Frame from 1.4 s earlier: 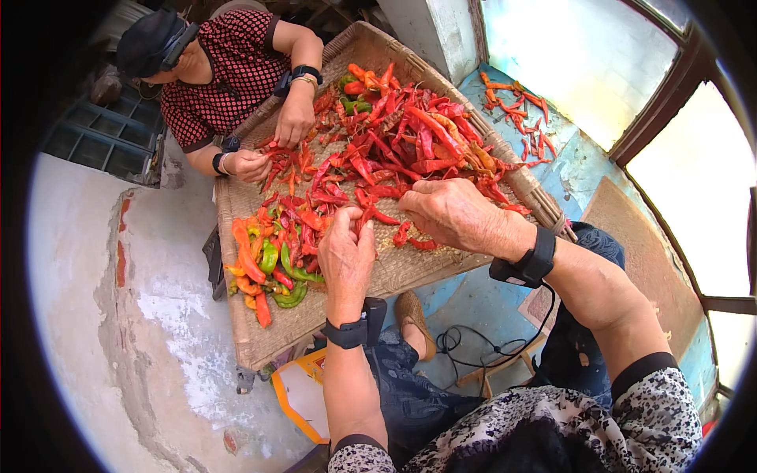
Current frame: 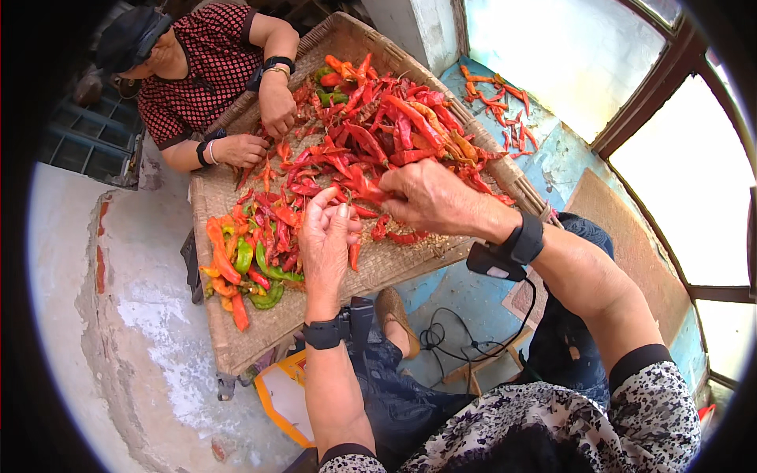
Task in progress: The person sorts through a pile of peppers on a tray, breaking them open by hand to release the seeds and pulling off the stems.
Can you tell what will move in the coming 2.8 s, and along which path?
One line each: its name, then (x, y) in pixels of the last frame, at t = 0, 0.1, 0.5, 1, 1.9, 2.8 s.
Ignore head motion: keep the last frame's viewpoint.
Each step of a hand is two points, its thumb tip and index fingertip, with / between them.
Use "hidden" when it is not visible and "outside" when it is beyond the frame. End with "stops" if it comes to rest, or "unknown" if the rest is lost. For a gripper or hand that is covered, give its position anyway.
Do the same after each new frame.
slender red pepper: hidden (359, 185) (359, 185) (356, 185) (356, 199) (378, 194)
left hand: (346, 201)/(339, 190) (338, 220)/(325, 205) (356, 230)/(349, 214) (336, 222)/(331, 195) (357, 218)/(364, 197) (374, 210)/(368, 201)
right hand: (387, 203)/(393, 193) (384, 169)/(391, 160) (388, 193)/(390, 184) (369, 189)/(367, 178) (380, 229)/(365, 195) (379, 211)/(379, 192)

